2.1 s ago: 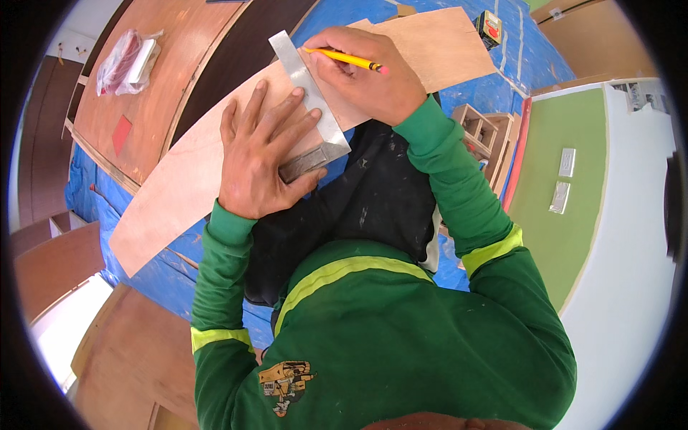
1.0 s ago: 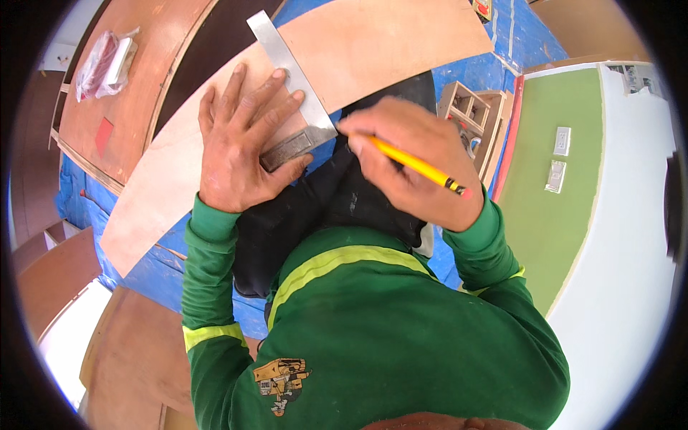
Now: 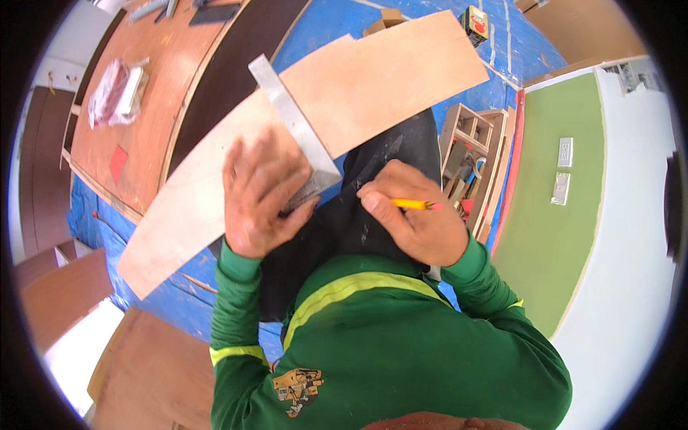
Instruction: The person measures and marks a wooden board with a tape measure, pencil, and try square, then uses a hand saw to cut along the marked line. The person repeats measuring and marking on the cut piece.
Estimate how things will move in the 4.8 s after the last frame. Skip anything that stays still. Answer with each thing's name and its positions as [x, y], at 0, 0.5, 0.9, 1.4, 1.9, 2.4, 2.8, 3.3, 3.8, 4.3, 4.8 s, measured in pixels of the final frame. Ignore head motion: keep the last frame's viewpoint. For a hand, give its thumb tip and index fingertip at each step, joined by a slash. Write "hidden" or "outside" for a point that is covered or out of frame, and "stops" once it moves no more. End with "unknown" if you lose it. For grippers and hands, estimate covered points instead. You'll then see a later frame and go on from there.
metal try square: [301, 131] [267, 147] [430, 139] [466, 158] [433, 178] [407, 194] stops
yellow pencil: [406, 203] [378, 178] [468, 180] [486, 185] [394, 198] [485, 211] [466, 215] [515, 228] [472, 191] [479, 198] [441, 263]
red tape measure with yellow blade: hidden hidden [484, 229] [484, 229] [484, 229] [484, 229] [476, 227] [556, 236] [511, 208] [500, 219] [481, 267]
left hand: [305, 200]/[305, 170] [304, 225]/[281, 187] [413, 227]/[428, 189] [464, 211]/[466, 169] [390, 283]/[405, 205] [419, 303]/[436, 257] [442, 316]/[459, 271] [498, 235]/[501, 199] [467, 182]/[461, 177] [472, 202]/[471, 198] [459, 125]/[446, 118]
right hand: [365, 201]/[373, 205] [347, 196]/[328, 184] [446, 175]/[436, 181] [469, 178]/[460, 182] [399, 213]/[399, 212] [477, 214]/[478, 217] [458, 223]/[466, 224] [491, 234]/[490, 210] [460, 198]/[457, 186] [461, 216]/[470, 198] [434, 259]/[426, 262]

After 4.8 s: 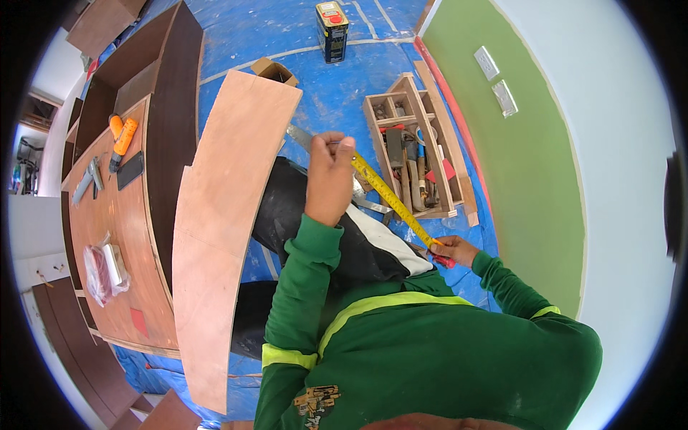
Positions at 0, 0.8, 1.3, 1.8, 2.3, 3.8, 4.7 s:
long plywood board: [213, 226] [213, 226] [213, 226] [199, 196] [211, 238] [203, 236] [206, 261]
yellow pencil: [439, 244] [405, 169] [398, 177] [401, 184] [402, 195] [402, 195] [330, 165]
red tape measure with yellow blade: [439, 253] [411, 191] [403, 198] [404, 199] [401, 197] [403, 205] [278, 291]
left hand: [349, 136]/[340, 134] [349, 158]/[310, 134] [355, 161]/[325, 138] [176, 223]/[140, 212] [195, 236]/[176, 238] [179, 254]/[157, 246] [282, 277]/[237, 201]
right hand: [430, 245]/[426, 251] [401, 180]/[403, 181] [396, 181]/[400, 184] [399, 187]/[404, 195] [398, 197]/[404, 209] [399, 199]/[404, 207] [308, 183]/[292, 200]

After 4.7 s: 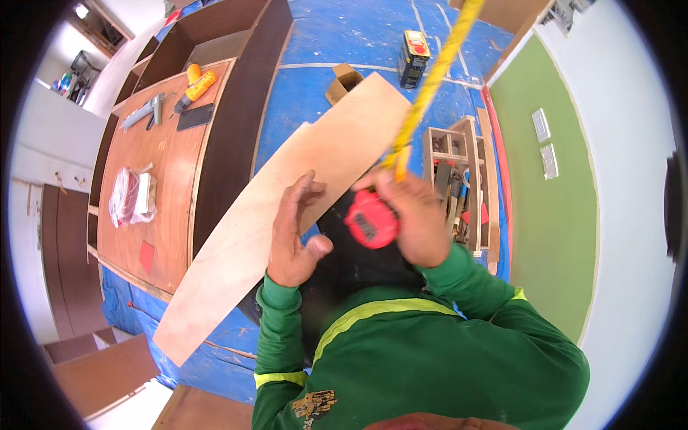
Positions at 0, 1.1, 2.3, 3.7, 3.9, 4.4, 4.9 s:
long plywood board: [263, 204] [263, 204] [293, 256] [303, 235] [299, 237] [317, 233] [317, 233]
yellow pencil: [402, 164] [491, 143] [418, 180] [440, 183] [441, 183] [471, 192] [446, 206]
red tape measure with yellow blade: [372, 219] [211, 165] [313, 140] [375, 145] [379, 142] [383, 140] [373, 125]
left hand: [333, 244]/[307, 172] [222, 165]/[219, 163] [305, 142]/[295, 133] [375, 140]/[363, 130] [378, 138]/[370, 132] [380, 139]/[376, 133] [373, 127]/[369, 120]
right hand: [381, 173]/[360, 184] [469, 140]/[453, 139] [399, 185]/[394, 202] [421, 185]/[417, 211] [425, 184]/[416, 205] [467, 168]/[427, 166] [430, 179]/[404, 174]

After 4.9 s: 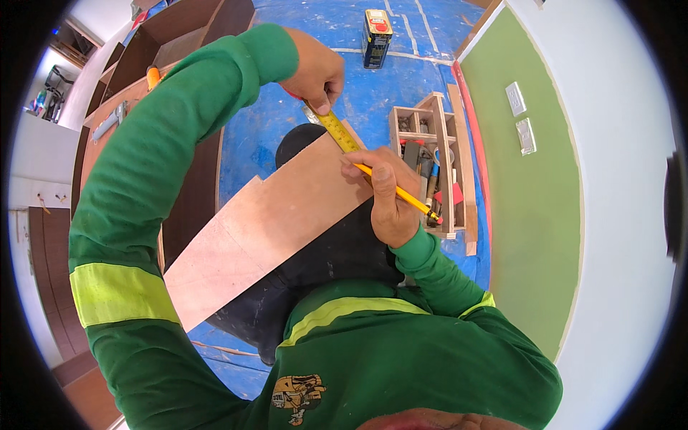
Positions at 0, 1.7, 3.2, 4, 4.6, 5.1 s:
long plywood board: [260, 226] [260, 226] [242, 240] [250, 236] stops
yellow pencil: [398, 191] [407, 201] [397, 174] [295, 213] stops
red tape measure with yellow blade: [320, 110] [330, 107] [237, 187] [238, 189] [241, 192] [243, 191]
left hand: [319, 112]/[317, 105] [330, 116]/[341, 117] [227, 179]/[223, 178] [229, 182]/[231, 183] [233, 185]/[235, 184] [238, 183]/[239, 182]
right hand: [376, 163]/[351, 159] [405, 179]/[363, 163] [383, 149]/[353, 144] [259, 211]/[262, 203] [257, 208]/[262, 200] [258, 206]/[264, 198]

